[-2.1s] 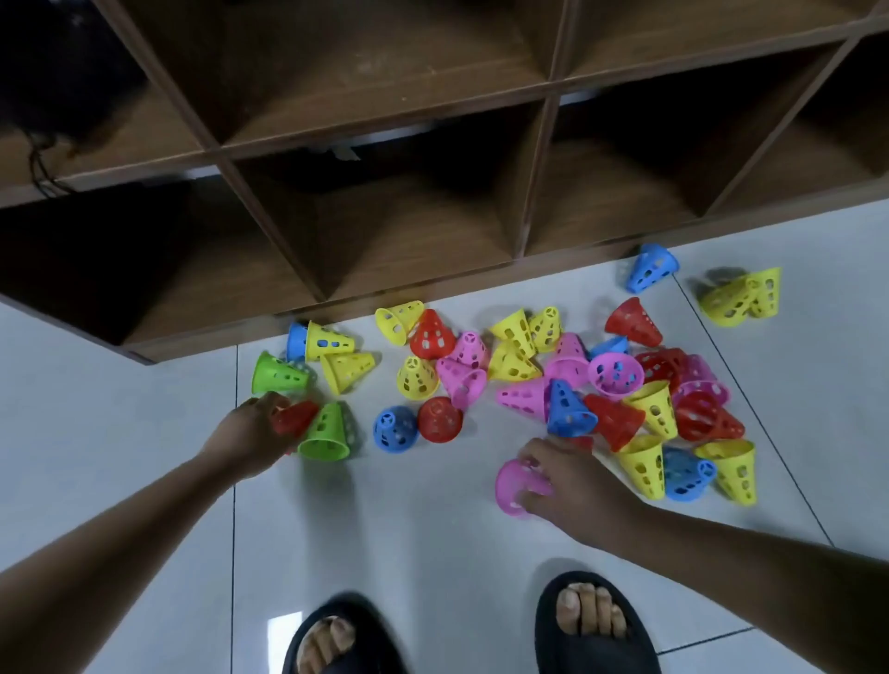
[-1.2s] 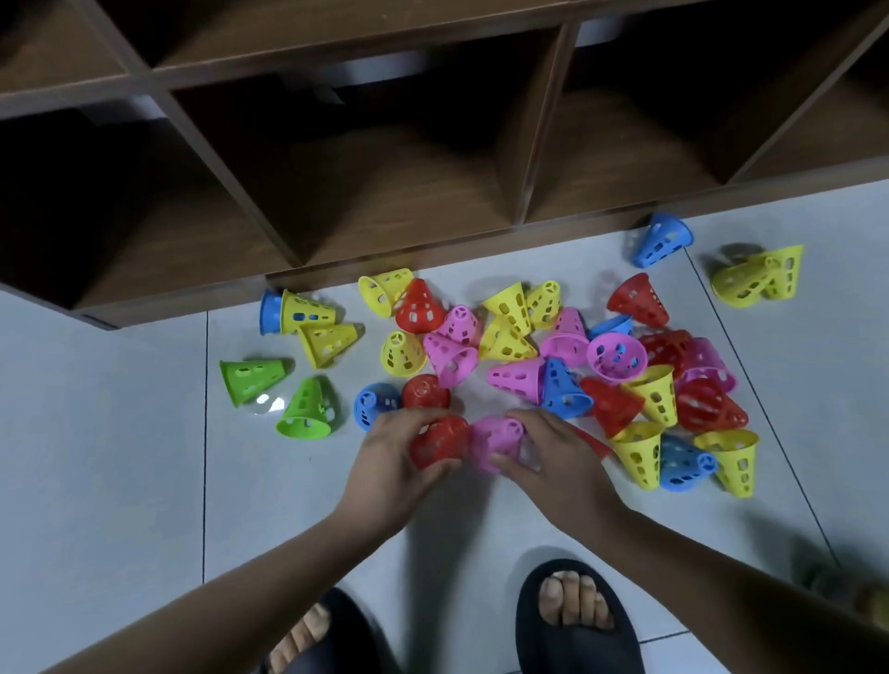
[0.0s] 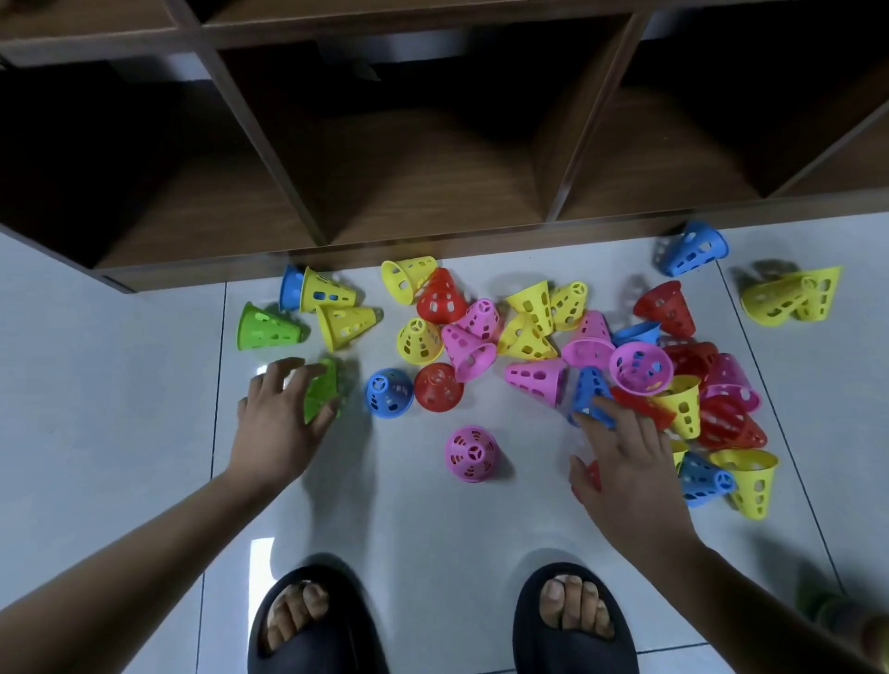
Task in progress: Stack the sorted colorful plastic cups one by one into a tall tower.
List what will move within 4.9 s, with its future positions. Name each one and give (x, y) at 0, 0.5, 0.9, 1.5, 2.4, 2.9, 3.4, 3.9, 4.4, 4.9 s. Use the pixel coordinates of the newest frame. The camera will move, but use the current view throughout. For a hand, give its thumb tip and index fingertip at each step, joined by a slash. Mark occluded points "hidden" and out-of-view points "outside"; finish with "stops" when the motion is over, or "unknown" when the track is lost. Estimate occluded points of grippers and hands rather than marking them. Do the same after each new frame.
green plastic cup: (321, 391) (323, 409) (377, 387) (462, 456) hidden hidden hidden hidden hidden hidden
red plastic cup: (594, 475) (594, 468) (574, 488) (559, 486) (487, 444) (491, 440) (491, 440) (491, 440) hidden hidden
blue plastic cup: (389, 392) (389, 392) (389, 392) (389, 392) (392, 394) (394, 395) (386, 392) (462, 396) (481, 447) (459, 423)
pink plastic cup: (536, 379) (536, 379) (536, 379) (536, 379) (536, 379) (536, 397) (536, 387) (540, 377) (539, 370) (490, 414)
left hand: (336, 401)/(319, 375) (326, 441)/(319, 388) (392, 403)/(377, 351) (460, 468)/(471, 427) (428, 404)/(431, 362) (384, 420)/(396, 374) (402, 410)/(392, 373) (477, 411)/(464, 362) (486, 469)/(494, 425) (469, 451)/(472, 400)
right hand: (584, 463)/(590, 418) (567, 480)/(591, 435) (556, 506)/(559, 440) (554, 513)/(558, 459) (502, 459)/(491, 421) (554, 433)/(556, 384) (555, 433)/(559, 376) (536, 419)/(562, 365) (513, 414)/(539, 358) (480, 449)/(488, 395)

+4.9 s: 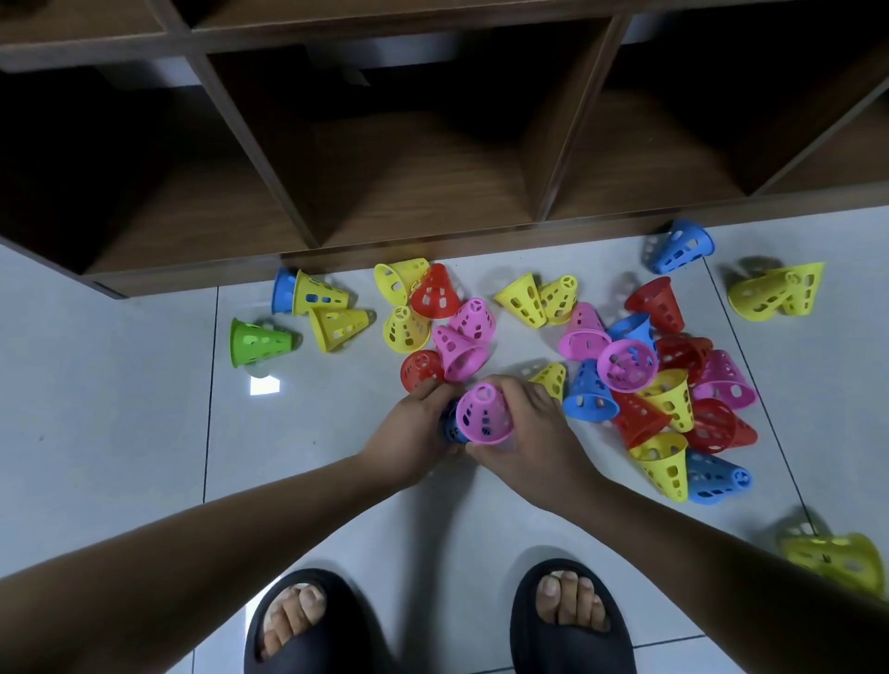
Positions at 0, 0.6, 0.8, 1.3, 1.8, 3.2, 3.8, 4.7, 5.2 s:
pink plastic cup: (483, 413) (477, 436) (477, 436) (477, 436) (477, 436) hidden hidden hidden hidden
red plastic cup: (422, 370) (430, 368) (428, 371) (422, 402) (408, 386) hidden hidden hidden hidden
yellow plastic cup: (550, 381) (550, 381) (540, 390) (526, 392) (513, 391) (474, 427) (473, 429) (473, 429) hidden
pink plastic cup: (460, 354) (460, 354) (460, 354) (460, 354) (460, 354) (460, 354) (384, 355) (401, 364) (446, 440)
green plastic cup: (258, 342) (258, 342) (258, 342) (258, 342) (258, 342) (258, 342) (266, 341) (327, 346) (455, 405)
left hand: (463, 450)/(466, 400) (436, 383)/(435, 335) (427, 390)/(427, 338) (426, 423)/(417, 388) (424, 407)/(403, 368) (433, 420)/(441, 387) (283, 379)/(275, 330) (359, 364)/(356, 328) (480, 414)/(478, 366)
right hand: (474, 447)/(481, 393) (519, 444)/(500, 400) (554, 419)/(553, 370) (531, 409)/(549, 379) (514, 407)/(505, 385) (486, 449)/(480, 407) (427, 366)/(412, 335) (432, 381)/(453, 318) (480, 455)/(483, 428)

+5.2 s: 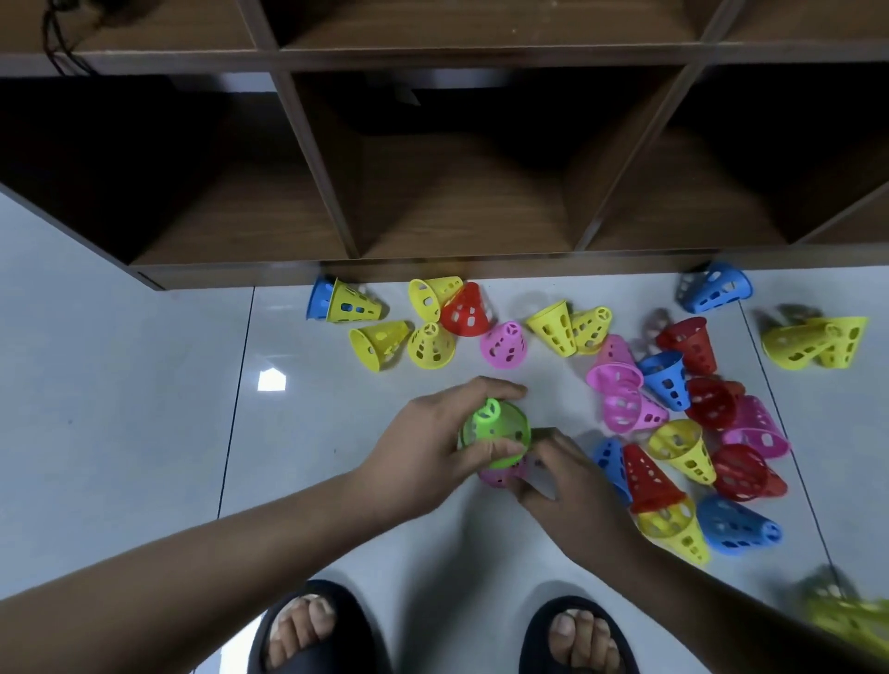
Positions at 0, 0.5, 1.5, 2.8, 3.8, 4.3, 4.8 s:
green plastic cup: (495, 432) (474, 445) (464, 444) hidden hidden hidden hidden
pink plastic cup: (504, 345) (504, 345) (502, 380) (466, 457) hidden hidden hidden
yellow plastic cup: (431, 346) (431, 346) (431, 346) (468, 405) (460, 452) stops
yellow plastic cup: (551, 327) (551, 327) (551, 327) (551, 327) (545, 368) (525, 400) (506, 390)
yellow plastic cup: (379, 343) (379, 343) (379, 343) (379, 343) (387, 327) (417, 372) (440, 390)
left hand: (515, 442)/(515, 394) (487, 463)/(493, 421) (428, 393)/(428, 325) (481, 419)/(474, 375) (382, 368)/(369, 324) (383, 399)/(395, 340) (451, 409)/(461, 394)
right hand: (505, 482)/(509, 455) (502, 467)/(492, 448) (512, 405)/(502, 369) (475, 462)/(481, 441) (544, 390)/(547, 351) (534, 445)/(513, 369) (506, 413)/(495, 353)

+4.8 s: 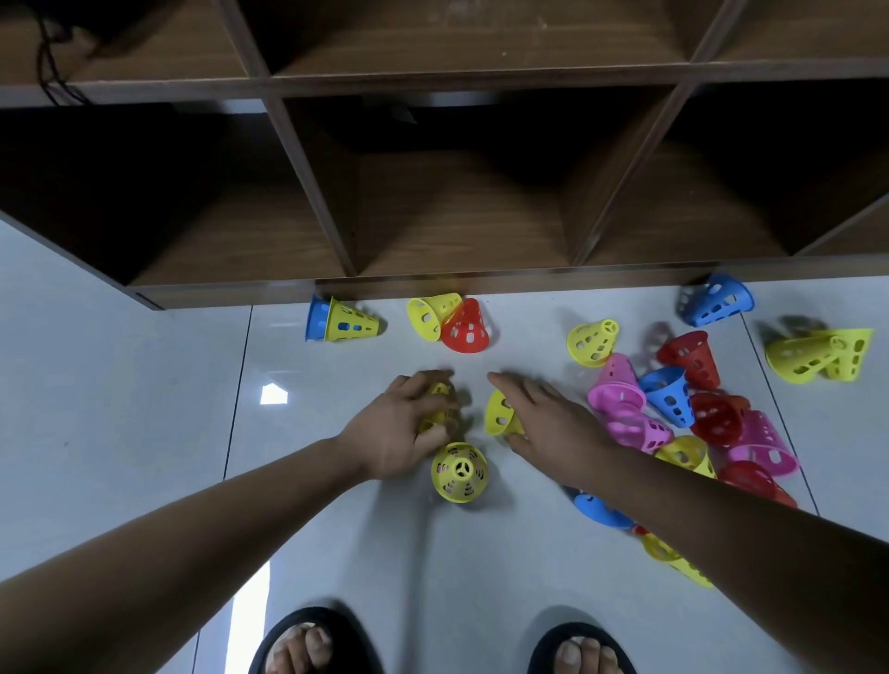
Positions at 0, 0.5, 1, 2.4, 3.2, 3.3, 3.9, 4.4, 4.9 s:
yellow plastic cup: (503, 414) (486, 427) (461, 477) hidden hidden hidden hidden hidden hidden
yellow plastic cup: (438, 410) (403, 391) (447, 413) (440, 470) (440, 470) (440, 470) hidden hidden hidden
red plastic cup: (465, 328) (465, 328) (465, 328) (456, 349) (480, 421) (471, 454) (466, 445) (469, 460) hidden
nested yellow and blue cups: (342, 321) (342, 321) (342, 321) (343, 331) (390, 360) (395, 362) (448, 346) (470, 377) (467, 441)
left hand: (450, 428)/(460, 413) (418, 413)/(404, 354) (464, 420)/(449, 351) (311, 363)/(338, 314) (406, 373)/(395, 339) (412, 369)/(400, 339) (458, 343)/(442, 308) (478, 381)/(459, 331) (485, 458)/(475, 392)
right hand: (507, 431)/(494, 370) (481, 457)/(482, 390) (457, 492)/(470, 465) (454, 363)/(473, 352) (458, 435)/(481, 415) (448, 473)/(466, 432) (446, 458)/(467, 400) (458, 428)/(479, 379) (502, 462)/(491, 425)

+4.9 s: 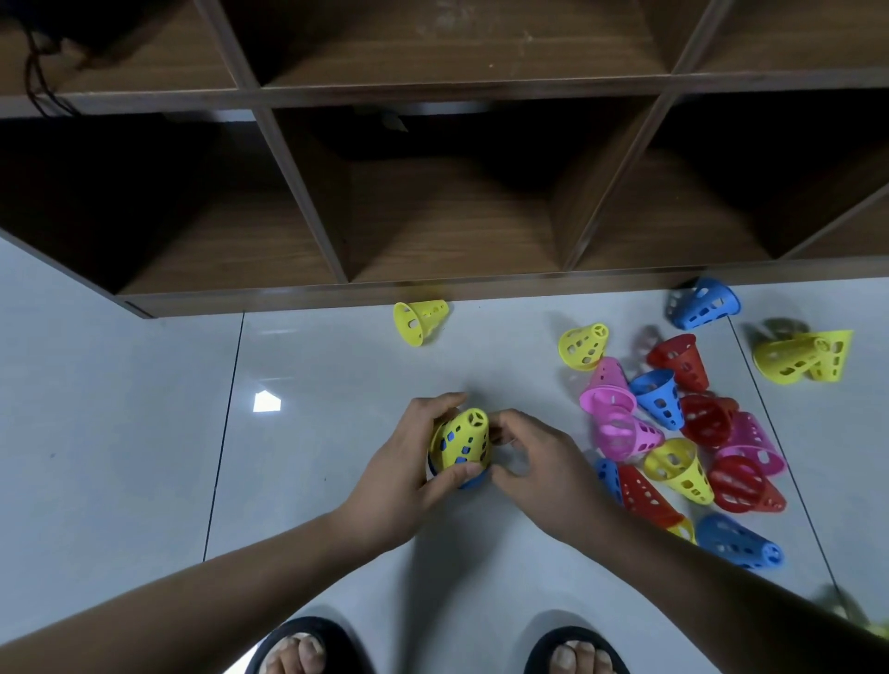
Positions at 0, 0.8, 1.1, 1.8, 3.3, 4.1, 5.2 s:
yellow plastic cup: (420, 321) (420, 321) (428, 318) (453, 367) hidden hidden hidden
blue plastic cup: (607, 478) (607, 478) (607, 478) (593, 484) (551, 486) (617, 556) (608, 639)
red plastic cup: (646, 497) (646, 497) (646, 497) (646, 497) (646, 497) (646, 497) (666, 592)
yellow plastic cup: (682, 529) (682, 529) (682, 529) (682, 529) (682, 529) (742, 579) (745, 602)
left hand: (477, 463)/(466, 397) (453, 389)/(447, 356) (430, 338)/(425, 302) (465, 387)/(454, 357) (527, 512)/(538, 455) (602, 510)/(624, 516) (716, 605)/(697, 554)
right hand: (494, 467)/(483, 430) (534, 447)/(528, 418) (616, 486)/(623, 468) (570, 472)/(605, 449) (544, 509)/(551, 450) (679, 572)/(712, 525) (693, 590)/(716, 573)

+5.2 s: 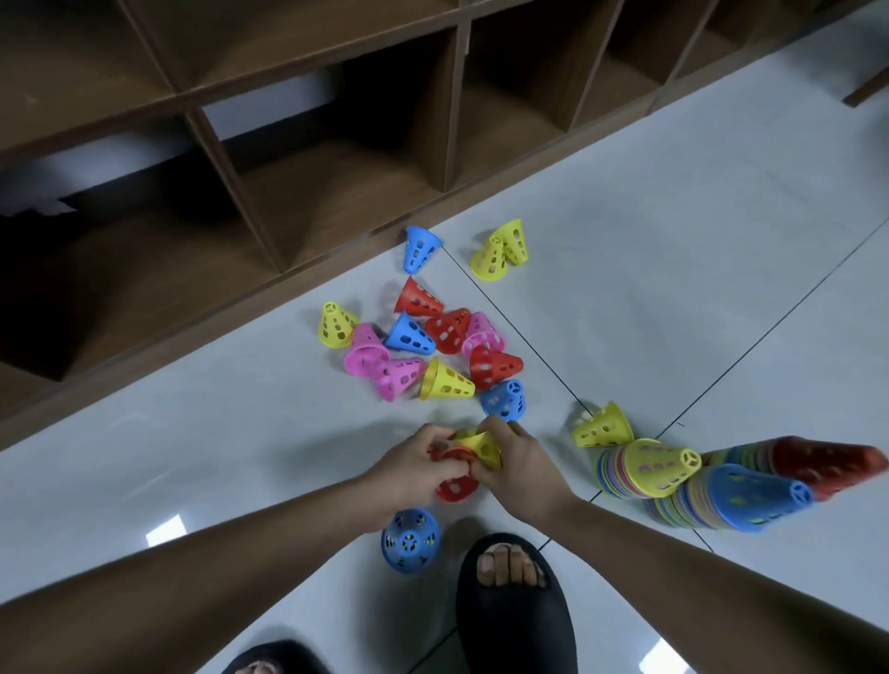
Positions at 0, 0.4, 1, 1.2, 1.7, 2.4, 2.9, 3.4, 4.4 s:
red plastic cup: (456, 475) (449, 451) (405, 530) (411, 559) (411, 460) hidden hidden hidden hidden
yellow plastic cup: (479, 447) (473, 419) (470, 482) (435, 524) (437, 450) (433, 452) (433, 452) (433, 452) hidden
yellow plastic cup: (603, 428) (603, 428) (603, 428) (603, 428) (603, 428) (603, 428) (571, 431) (542, 390) (438, 442)
pink plastic cup: (397, 377) (397, 377) (397, 377) (397, 377) (397, 377) (402, 377) (384, 418) (386, 413) hidden
left hand: (472, 462)/(461, 434) (451, 417)/(460, 414) (419, 574)/(416, 470) (427, 564)/(431, 507) (432, 478)/(428, 416) (395, 404)/(406, 360) (369, 439)/(377, 398) (399, 434)/(379, 395) (436, 465)/(444, 442)
right hand: (467, 462)/(480, 440) (467, 442)/(478, 436) (491, 438)/(467, 484) (449, 471)/(444, 535) (458, 421)/(444, 470) (573, 410)/(587, 387) (603, 439)/(586, 413) (536, 412)/(555, 384) (425, 463)/(440, 420)

